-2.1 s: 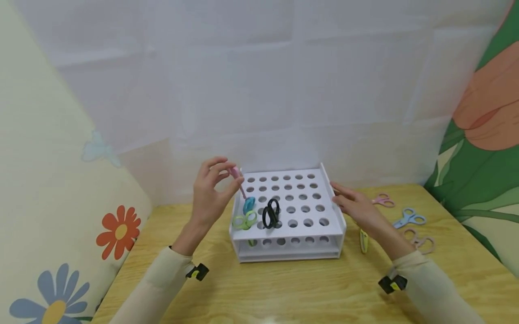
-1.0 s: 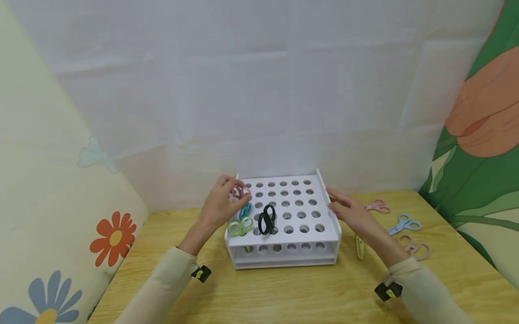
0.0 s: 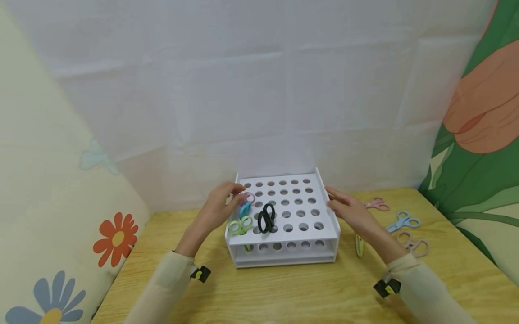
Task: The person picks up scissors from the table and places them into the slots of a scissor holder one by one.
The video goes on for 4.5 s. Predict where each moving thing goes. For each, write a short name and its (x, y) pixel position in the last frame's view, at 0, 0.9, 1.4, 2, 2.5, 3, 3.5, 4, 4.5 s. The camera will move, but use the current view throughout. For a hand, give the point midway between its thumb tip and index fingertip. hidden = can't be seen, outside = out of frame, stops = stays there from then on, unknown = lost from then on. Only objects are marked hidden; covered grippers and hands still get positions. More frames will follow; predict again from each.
large mauve scissors: (411, 248) (411, 248) (411, 248) (411, 248) (411, 248) (382, 287) (377, 285) (377, 283) (373, 270)
left hand: (236, 193) (227, 199) (225, 198) (224, 197) (220, 199) stops
right hand: (318, 193) (338, 185) (366, 183) (392, 193) (400, 228) (410, 245) (406, 245) (403, 238) (402, 229)

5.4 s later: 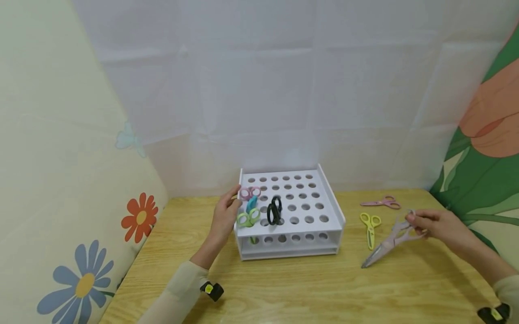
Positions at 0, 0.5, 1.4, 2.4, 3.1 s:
large mauve scissors: (390, 242) (388, 237) (384, 216) (335, 193) (316, 200)
right hand: (399, 217) (397, 212) (396, 185) (347, 163) (315, 176)

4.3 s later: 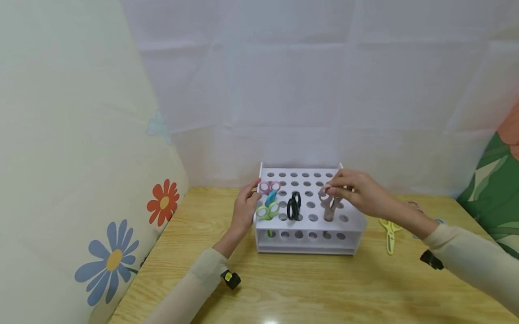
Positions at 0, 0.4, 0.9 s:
right hand: (318, 193) (317, 195) (327, 179)

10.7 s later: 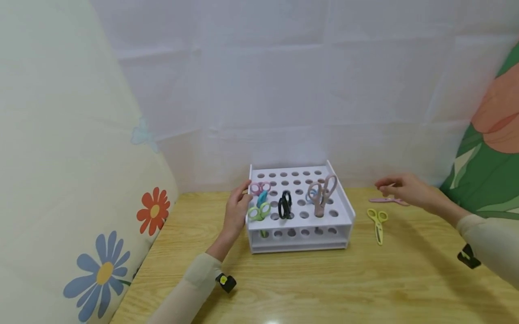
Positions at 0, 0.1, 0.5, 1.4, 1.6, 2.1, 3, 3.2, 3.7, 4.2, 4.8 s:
yellow scissors: (378, 222) (378, 222) (378, 222) (378, 223) (377, 223) (378, 223) (377, 217) (378, 216) (376, 212) (374, 188) (357, 158)

